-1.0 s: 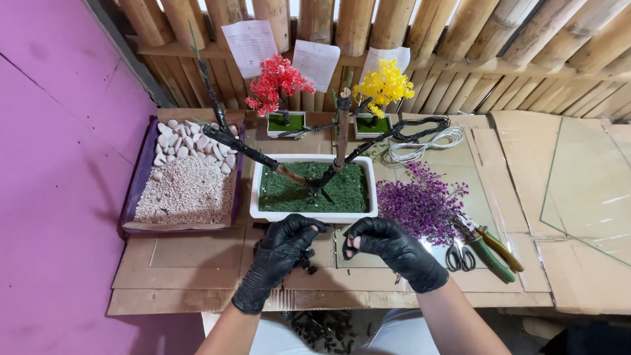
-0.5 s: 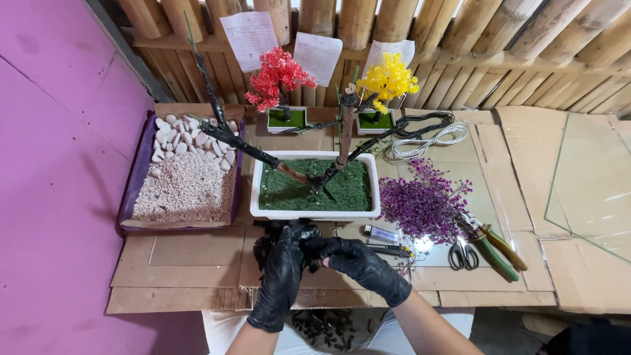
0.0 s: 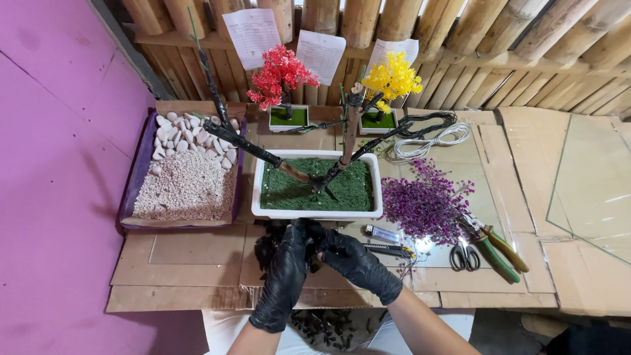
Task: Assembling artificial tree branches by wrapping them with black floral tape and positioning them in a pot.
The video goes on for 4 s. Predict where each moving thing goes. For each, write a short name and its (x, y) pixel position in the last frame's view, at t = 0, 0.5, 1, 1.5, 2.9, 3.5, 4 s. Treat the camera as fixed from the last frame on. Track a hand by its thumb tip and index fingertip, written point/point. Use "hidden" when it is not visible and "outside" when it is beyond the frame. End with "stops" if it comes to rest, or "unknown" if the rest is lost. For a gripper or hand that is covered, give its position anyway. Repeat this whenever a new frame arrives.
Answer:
black floral tape strip: (314, 233) (319, 223) (330, 223) (336, 220) (361, 239) (343, 227) (336, 217)
left hand: (302, 247)/(297, 222) (274, 244)/(292, 236) (294, 236)/(311, 224) (289, 235)/(308, 222) (354, 252)/(358, 242) (325, 223)/(325, 210) (302, 206)/(301, 193)
right hand: (322, 258)/(313, 243) (327, 244)/(324, 241) (338, 240)/(333, 233) (365, 237)/(360, 227) (364, 251)/(369, 237) (363, 241)/(358, 231) (370, 243)/(365, 233)

